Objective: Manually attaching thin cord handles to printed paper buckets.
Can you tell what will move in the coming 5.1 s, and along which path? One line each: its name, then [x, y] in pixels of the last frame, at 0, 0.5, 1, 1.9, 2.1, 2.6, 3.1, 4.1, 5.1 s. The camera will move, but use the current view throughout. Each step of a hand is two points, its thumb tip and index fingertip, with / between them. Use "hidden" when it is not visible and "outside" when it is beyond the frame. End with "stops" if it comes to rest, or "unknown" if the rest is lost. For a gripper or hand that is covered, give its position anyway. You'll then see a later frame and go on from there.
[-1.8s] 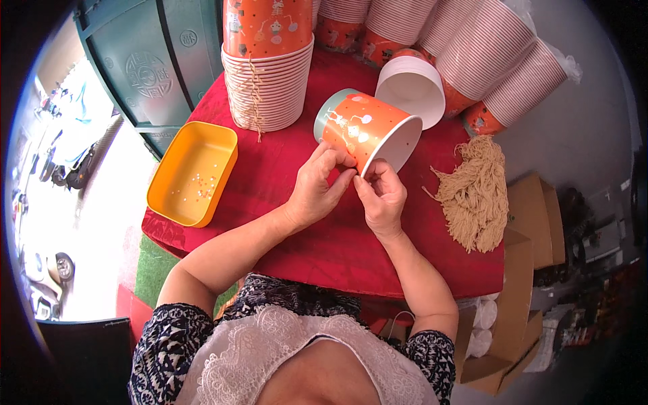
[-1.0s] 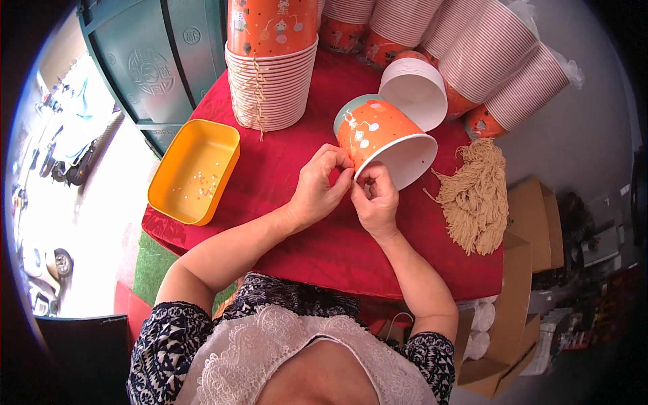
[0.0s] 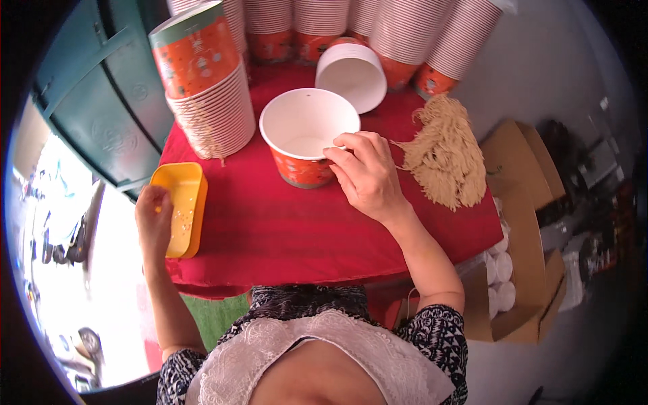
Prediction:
orange printed paper bucket: [308, 137] [312, 137] [312, 137] [312, 137] [312, 137] [312, 137] [312, 137] [312, 137] [312, 163]
thin tan cord: hidden hidden hidden [402, 177] [405, 185] [391, 191] [384, 196] [405, 189] [397, 188]
left hand: [167, 195]/[165, 195] [158, 200]/[159, 193] [233, 192]/[239, 186] [354, 211]/[350, 209] [351, 215]/[348, 212] [341, 186]/[340, 212] [346, 198]/[341, 215] [282, 157]/[286, 134] [307, 181]/[298, 172]
right hand: [338, 164]/[335, 154] [428, 171]/[427, 166] [412, 168]/[410, 166] [410, 176]/[412, 174] [410, 181]/[414, 180] [367, 214]/[371, 213] [353, 222]/[359, 217] [355, 212]/[360, 211] [348, 200]/[352, 204]

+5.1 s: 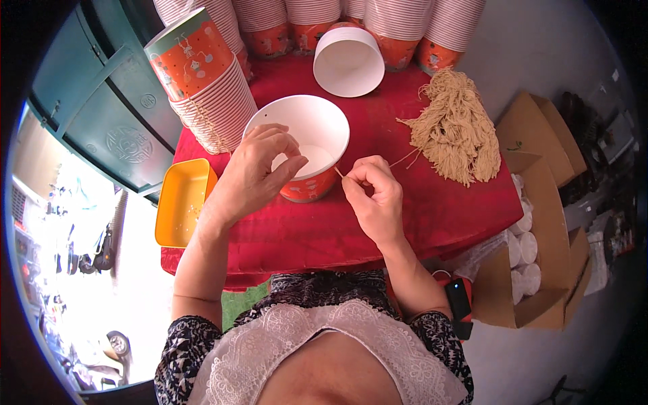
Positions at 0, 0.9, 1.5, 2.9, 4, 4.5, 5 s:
orange printed paper bucket: [306, 145] [298, 140] [293, 141] [283, 144] stops
left hand: [301, 162]/[292, 155] [327, 160]/[333, 157] [337, 177]/[327, 179] [321, 173]/[317, 167] [319, 171]/[315, 167] [315, 163]/[312, 167] [318, 162]/[315, 164]
right hand: [348, 179]/[353, 183] [338, 169]/[342, 170] [342, 163]/[338, 187] [328, 161]/[335, 164] stops

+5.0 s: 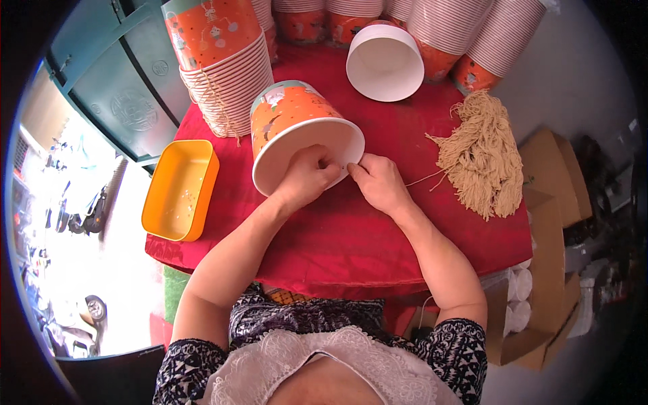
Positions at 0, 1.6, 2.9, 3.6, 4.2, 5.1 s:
orange printed paper bucket: [303, 137] [313, 128] [310, 127] [305, 126] [302, 127] [309, 121]
thin tan cord: [415, 182] [412, 178] [409, 186] [390, 195] [344, 250] [345, 248]
left hand: [336, 166]/[332, 168] [346, 177]/[340, 179] [340, 172]/[334, 175] [335, 174]/[333, 173] [334, 177]/[332, 173] [330, 162]/[334, 153]
right hand: [350, 164]/[355, 170] [352, 170]/[349, 172] [348, 173]/[348, 168] [330, 218]/[334, 218] [350, 172]/[349, 165] [351, 154]/[345, 145]

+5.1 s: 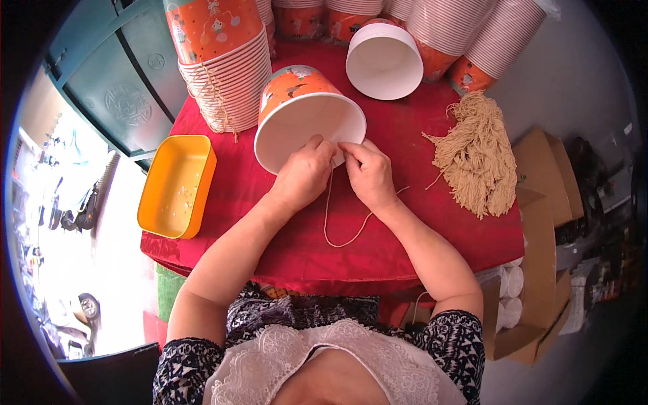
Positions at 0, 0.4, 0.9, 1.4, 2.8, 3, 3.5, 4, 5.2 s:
orange printed paper bucket: [307, 118] [306, 122] [309, 121] [307, 120] [302, 119] [305, 118] [303, 120] [295, 124] [295, 122]
left hand: [328, 160]/[332, 151] [324, 161]/[322, 154] [330, 161]/[326, 157] [330, 160]/[327, 158] [329, 167]/[329, 163] [329, 170]/[332, 165] [331, 170]/[332, 167] [334, 159]/[331, 158] [322, 165]/[323, 160]
right hand: [348, 152]/[343, 143] [349, 154]/[342, 143] [347, 156]/[340, 150] [345, 161]/[346, 158] [344, 167]/[342, 164] [343, 167]/[340, 163] [348, 158]/[350, 156] [345, 164]/[347, 160] [336, 162]/[339, 160]

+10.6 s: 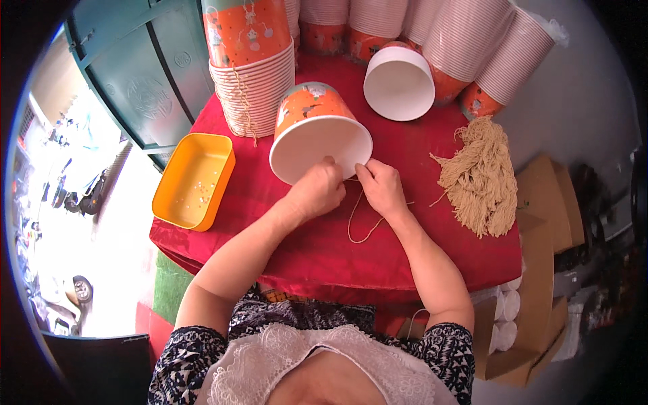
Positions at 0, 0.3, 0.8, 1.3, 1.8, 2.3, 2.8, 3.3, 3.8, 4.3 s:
orange printed paper bucket: [318, 133] [323, 149] [304, 203] [281, 171] [302, 177] stops
thin tan cord: [355, 241] [360, 238] [367, 235] [362, 203] [339, 227] [327, 217] [363, 179] [354, 211] [357, 207] [361, 200]
left hand: [336, 185]/[334, 181] [340, 245]/[335, 230] [287, 254]/[279, 166] [298, 218]/[221, 173] [304, 241]/[250, 206] [317, 276]/[308, 241] [310, 281]/[312, 274] [284, 239]/[290, 234] [285, 236]/[304, 223] [309, 258]/[310, 253]
right hand: [357, 167]/[362, 173] [374, 162]/[375, 165] [356, 166]/[359, 165] [392, 235]/[373, 227] [377, 279]/[348, 256] [376, 250]/[342, 234] [337, 274]/[336, 249] [333, 262]/[336, 261] [340, 251]/[343, 251] [347, 244]/[351, 231]

